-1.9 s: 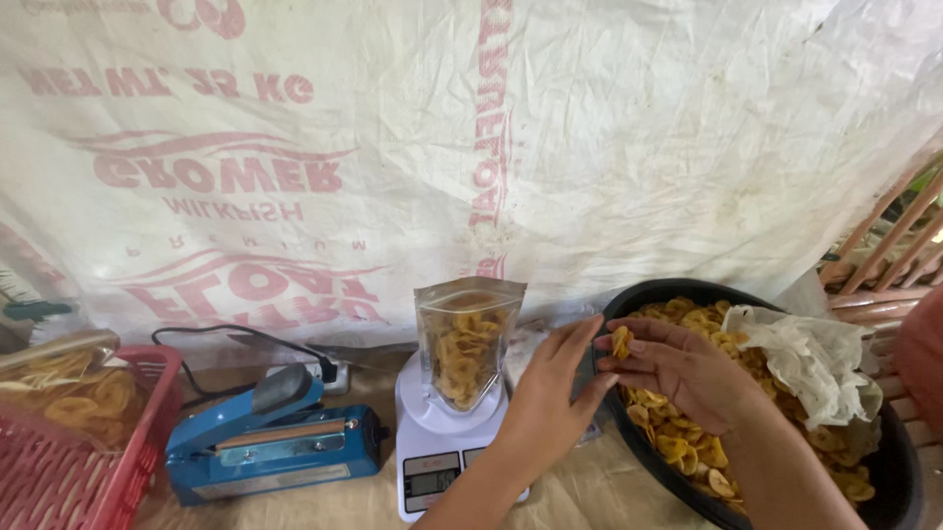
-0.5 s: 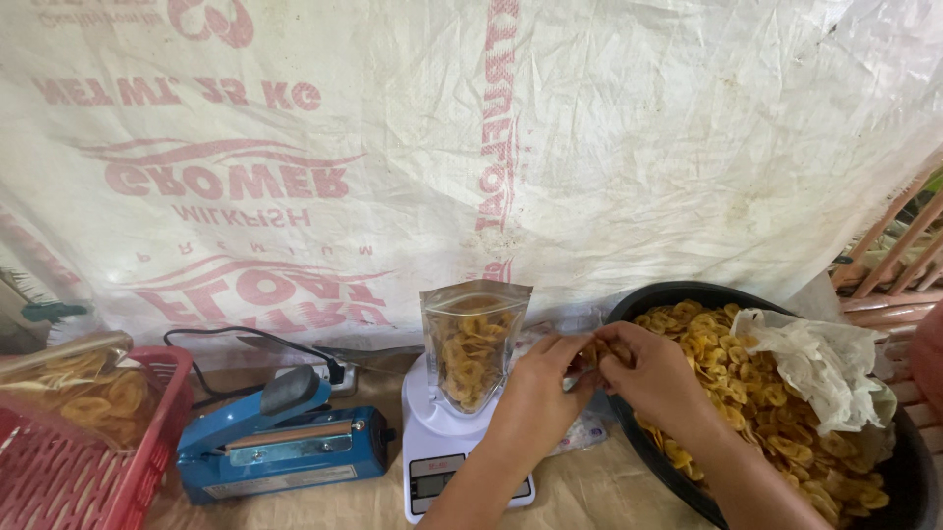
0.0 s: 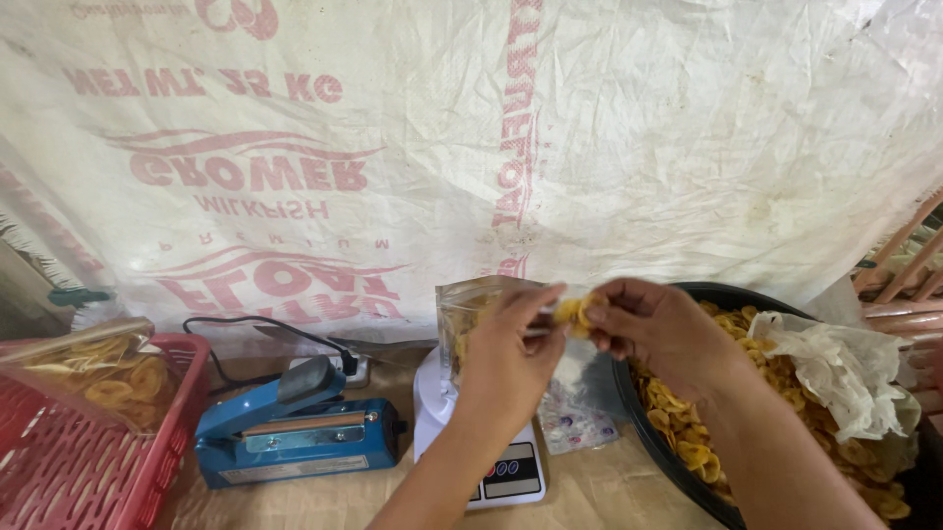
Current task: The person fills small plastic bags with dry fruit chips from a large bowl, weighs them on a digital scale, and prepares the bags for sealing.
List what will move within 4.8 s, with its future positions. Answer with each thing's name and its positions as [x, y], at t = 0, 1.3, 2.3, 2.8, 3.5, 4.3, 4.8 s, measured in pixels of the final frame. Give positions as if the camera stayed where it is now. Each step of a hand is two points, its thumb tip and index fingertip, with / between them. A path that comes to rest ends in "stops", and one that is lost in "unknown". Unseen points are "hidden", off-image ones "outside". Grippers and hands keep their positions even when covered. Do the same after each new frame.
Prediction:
left hand: [565, 330]/[564, 283] [441, 347]/[452, 336] [438, 345]/[445, 334] stops
right hand: [588, 308]/[581, 312] [466, 260]/[449, 254] [650, 419]/[664, 351] [718, 392]/[715, 374] [692, 378]/[683, 364] [672, 350]/[668, 350] [688, 389]/[685, 378]

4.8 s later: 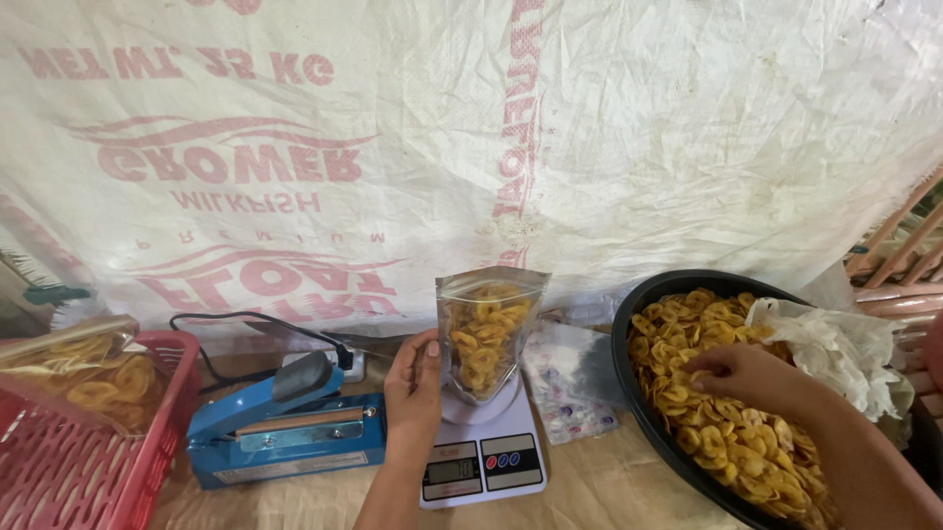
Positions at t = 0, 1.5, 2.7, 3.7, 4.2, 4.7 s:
right hand: [690, 380]/[686, 369] [544, 323]/[529, 307] [739, 403]/[737, 362] [767, 381]/[758, 372] [765, 432]/[766, 421] [743, 376]/[738, 366]

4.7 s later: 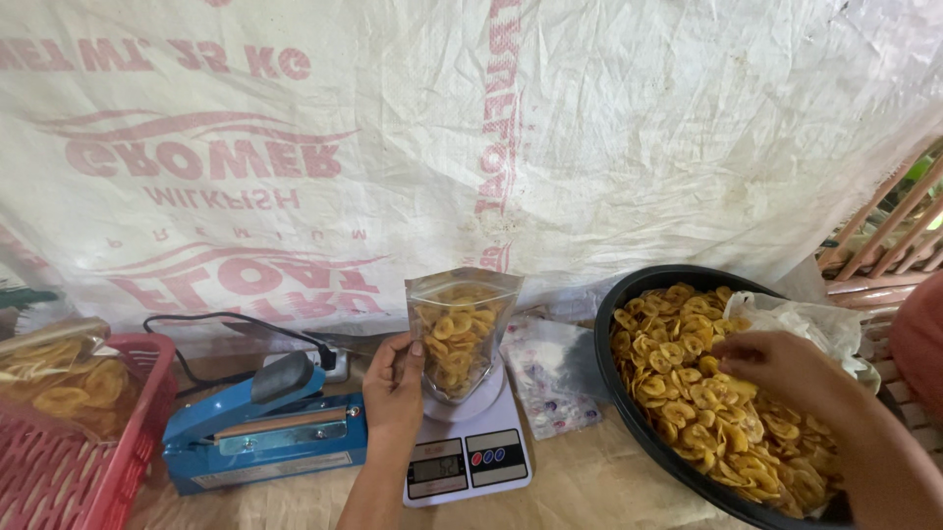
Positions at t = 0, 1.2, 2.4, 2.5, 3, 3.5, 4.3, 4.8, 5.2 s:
small bunch of banana chips: hidden hidden hidden hidden [592, 269] [483, 277] [480, 273] [463, 261] hidden
right hand: [718, 365]/[714, 355] [698, 379]/[682, 365] [663, 359]/[665, 348] [657, 364]/[667, 356] [590, 262]/[597, 253] [475, 259]/[483, 251] [470, 264]/[473, 256] [434, 245]/[436, 234] [437, 277]/[430, 260]

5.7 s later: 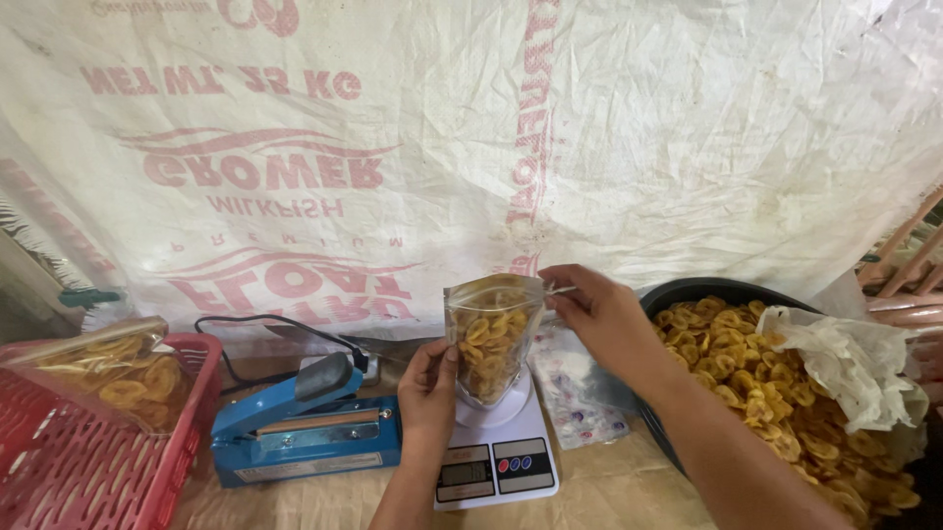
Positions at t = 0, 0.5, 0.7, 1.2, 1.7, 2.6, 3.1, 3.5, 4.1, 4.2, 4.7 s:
right hand: [544, 301]/[537, 273] [678, 284]/[682, 260] [735, 356]/[759, 345] [805, 395]/[826, 408] [751, 466]/[791, 410] [726, 409]/[744, 395] [755, 397]/[762, 395] [788, 367]/[782, 358] [786, 364]/[769, 359] [780, 368]/[760, 364] [764, 388]/[761, 370]

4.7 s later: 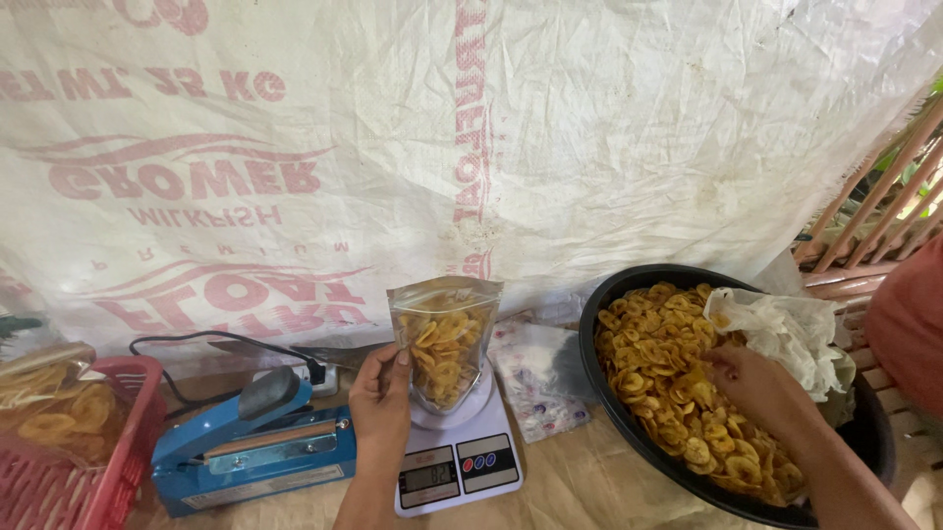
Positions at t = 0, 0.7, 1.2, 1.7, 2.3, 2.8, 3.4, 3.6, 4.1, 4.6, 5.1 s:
yellow banana chip: hidden hidden hidden hidden hidden [680, 347] [440, 310] hidden hidden hidden hidden
right hand: [710, 375]/[708, 357] [565, 274]/[556, 260] [492, 268]/[486, 254] [679, 440]/[649, 403] [679, 397]/[669, 392] [682, 346]/[688, 333] [451, 277]/[440, 261] [511, 277]/[504, 264] [674, 449]/[683, 376] [682, 446]/[697, 384] [688, 431]/[690, 386]

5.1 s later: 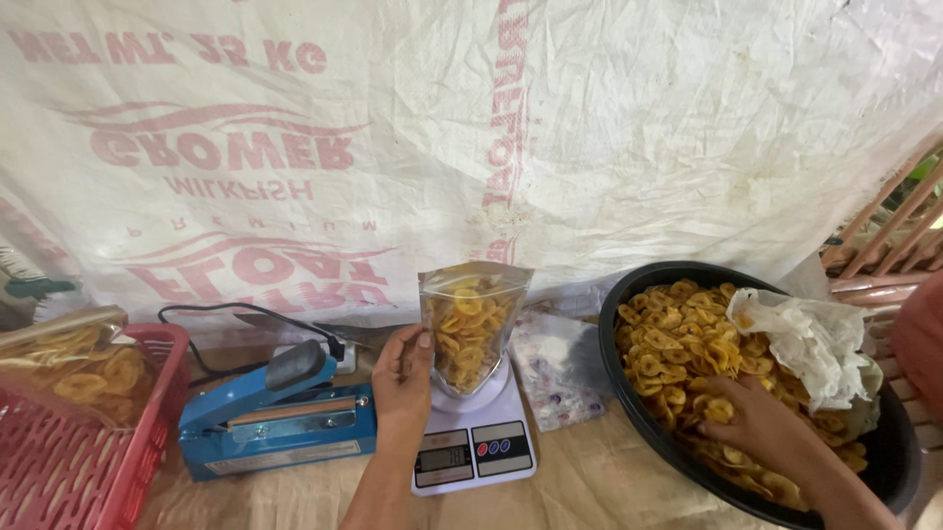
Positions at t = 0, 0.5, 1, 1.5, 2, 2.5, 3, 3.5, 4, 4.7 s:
yellow banana chip: hidden hidden hidden hidden hidden hidden [720, 401] [698, 360] [481, 260] hidden
right hand: [704, 428]/[708, 383] [731, 353]/[737, 334] [714, 373]/[718, 372] [728, 375]/[731, 374] [720, 372]/[724, 374] [722, 414]/[738, 415] [714, 404]/[721, 392] [698, 358]/[717, 362] [488, 257]/[475, 243] [671, 411]/[650, 372]

